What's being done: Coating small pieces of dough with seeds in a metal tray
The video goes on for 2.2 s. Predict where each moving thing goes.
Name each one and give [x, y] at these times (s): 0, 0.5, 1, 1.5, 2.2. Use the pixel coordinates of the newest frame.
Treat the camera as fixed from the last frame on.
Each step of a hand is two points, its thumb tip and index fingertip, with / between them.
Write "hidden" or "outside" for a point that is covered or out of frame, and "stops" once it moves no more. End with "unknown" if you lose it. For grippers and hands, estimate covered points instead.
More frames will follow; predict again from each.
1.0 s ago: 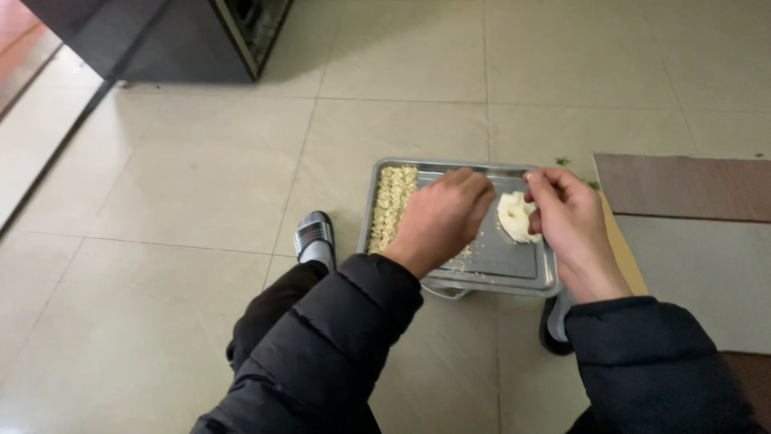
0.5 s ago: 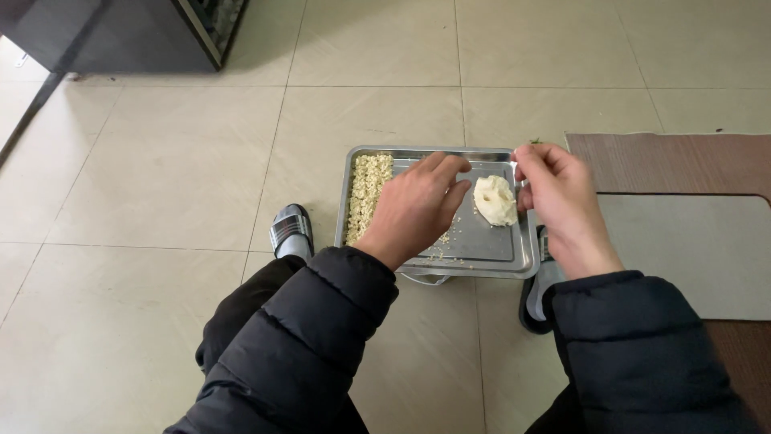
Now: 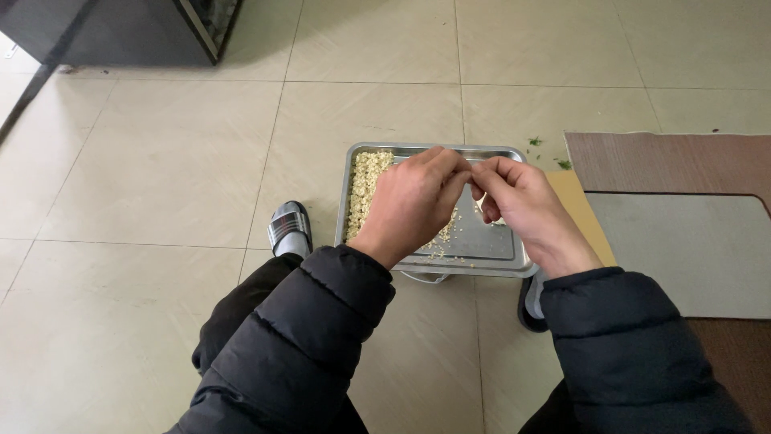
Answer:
small piece of dough: [471, 171] [480, 172] [489, 172] hidden hidden
left hand: [462, 174]/[460, 174] [465, 156]/[449, 173] [482, 176]/[486, 178] [477, 170]/[468, 182] [453, 184]/[456, 172]
right hand: [475, 169]/[471, 182] [499, 156]/[491, 185] [491, 183]/[479, 181] [495, 173]/[491, 190] [483, 176]/[481, 170]

